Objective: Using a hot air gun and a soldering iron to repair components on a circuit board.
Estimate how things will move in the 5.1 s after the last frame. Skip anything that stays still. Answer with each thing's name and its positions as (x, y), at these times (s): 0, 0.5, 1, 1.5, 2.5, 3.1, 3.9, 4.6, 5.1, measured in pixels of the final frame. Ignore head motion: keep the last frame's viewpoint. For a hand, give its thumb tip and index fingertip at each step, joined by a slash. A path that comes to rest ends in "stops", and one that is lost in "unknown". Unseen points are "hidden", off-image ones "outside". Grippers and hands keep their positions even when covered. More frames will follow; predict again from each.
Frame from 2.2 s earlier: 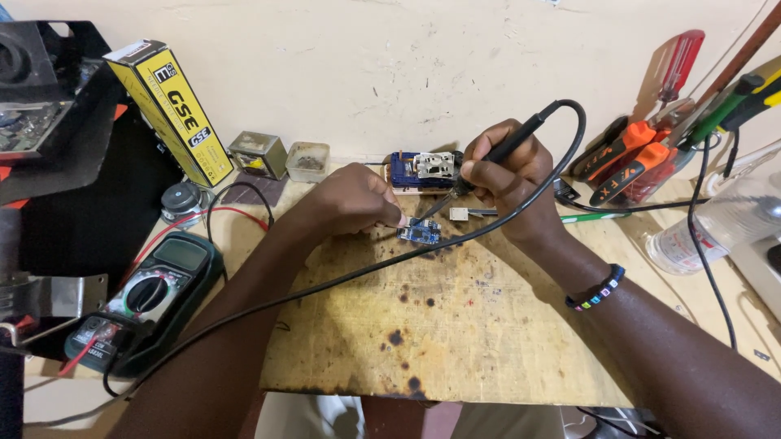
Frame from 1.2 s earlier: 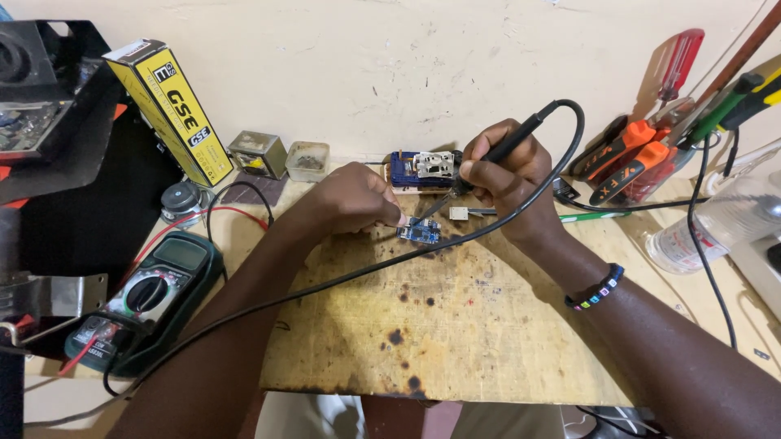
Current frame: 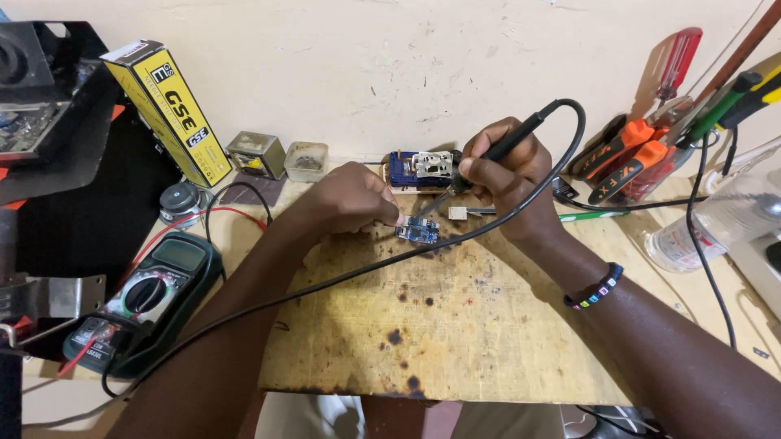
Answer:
right hand: (463, 166)/(476, 155) (471, 158)/(484, 148) (475, 155)/(485, 147) (464, 167)/(477, 155) (461, 173)/(475, 160) (466, 164)/(476, 157) (457, 168)/(468, 157) (456, 173)/(467, 162) (454, 177)/(464, 165)

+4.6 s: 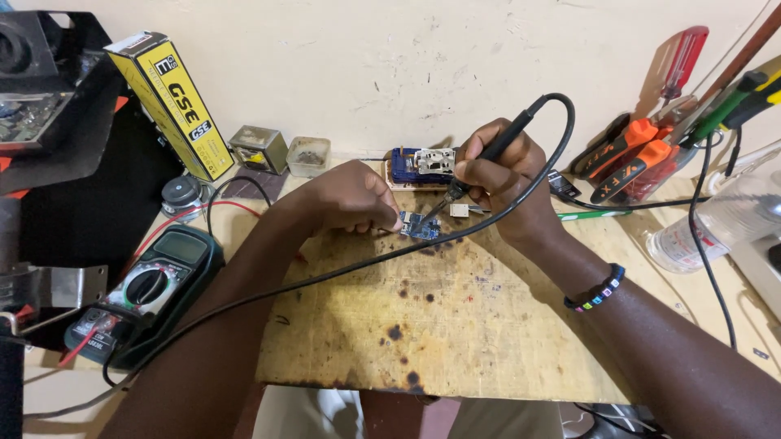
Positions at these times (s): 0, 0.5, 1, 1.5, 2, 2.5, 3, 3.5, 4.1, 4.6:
black soldering iron: (477, 165) (479, 166) (481, 166) (480, 166) (517, 141) (530, 138) (527, 140) (522, 140) (513, 148) (507, 154)
left hand: (396, 223)/(393, 224) (395, 224)/(390, 225) (397, 225)/(390, 227) (395, 225)/(390, 226) (398, 212)/(397, 216) (398, 206)/(412, 210) (398, 224)/(408, 221) (404, 229)/(416, 208) (403, 219)/(400, 194) (406, 207)/(416, 198)
right hand: (458, 169)/(469, 158) (457, 173)/(467, 162) (457, 173)/(468, 161) (458, 173)/(469, 161) (496, 142)/(508, 133) (510, 131)/(525, 127) (507, 133)/(522, 129) (505, 136)/(518, 129) (493, 143)/(505, 138) (485, 152)/(495, 146)

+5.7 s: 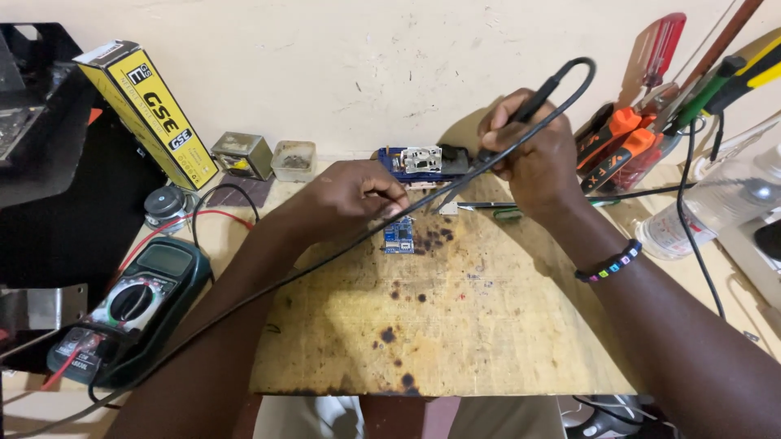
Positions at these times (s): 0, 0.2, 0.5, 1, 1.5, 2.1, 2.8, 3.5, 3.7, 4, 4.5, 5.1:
black soldering iron: (502, 141) (494, 142) (486, 148) (481, 152) (482, 152) (490, 145) (479, 155) (473, 162) stops
small blue circuit board: (399, 235) (399, 235) (400, 237) (399, 237) (399, 236) (401, 240) (403, 252) stops
left hand: (401, 206)/(407, 205) (404, 208)/(410, 210) (404, 215)/(409, 218) (404, 204)/(412, 214) (406, 211)/(413, 219) (404, 205)/(406, 213) (384, 229)/(387, 230) stops
right hand: (488, 136)/(497, 124) (478, 144)/(481, 131) (469, 154)/(474, 139) (467, 166)/(470, 146) (468, 166)/(471, 146) (475, 150)/(482, 134) (463, 159)/(471, 144) (458, 167)/(466, 154) (456, 168)/(464, 154) (455, 168)/(461, 156) stops

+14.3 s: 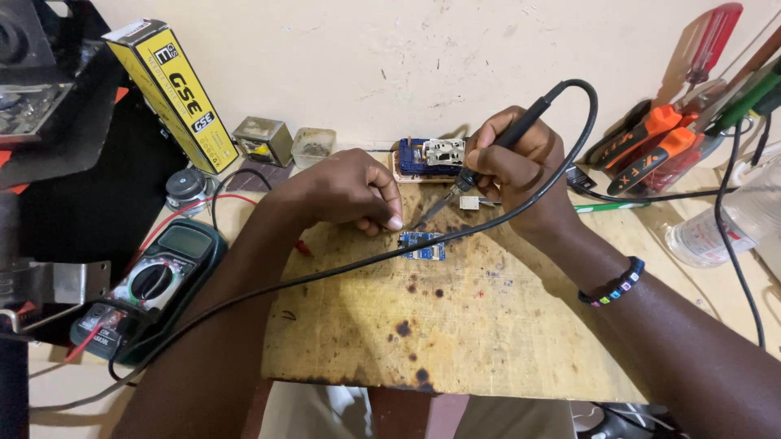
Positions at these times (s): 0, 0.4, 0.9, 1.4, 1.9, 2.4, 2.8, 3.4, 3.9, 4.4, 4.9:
black soldering iron: (488, 156) (486, 159) (506, 147) (510, 145) (533, 135) (515, 148) (512, 152) stops
small blue circuit board: (422, 246) (422, 245) (422, 245) (432, 242) (444, 248) stops
left hand: (395, 226)/(399, 218) (395, 227)/(398, 219) (386, 232)/(393, 229) (403, 226)/(410, 220) (430, 227)/(430, 218) (414, 227)/(420, 226) stops
right hand: (472, 160)/(480, 152) (469, 162)/(477, 154) (489, 142)/(500, 133) (491, 137)/(501, 131) (515, 127)/(524, 124) (495, 153)/(502, 139) (491, 160)/(497, 143) stops

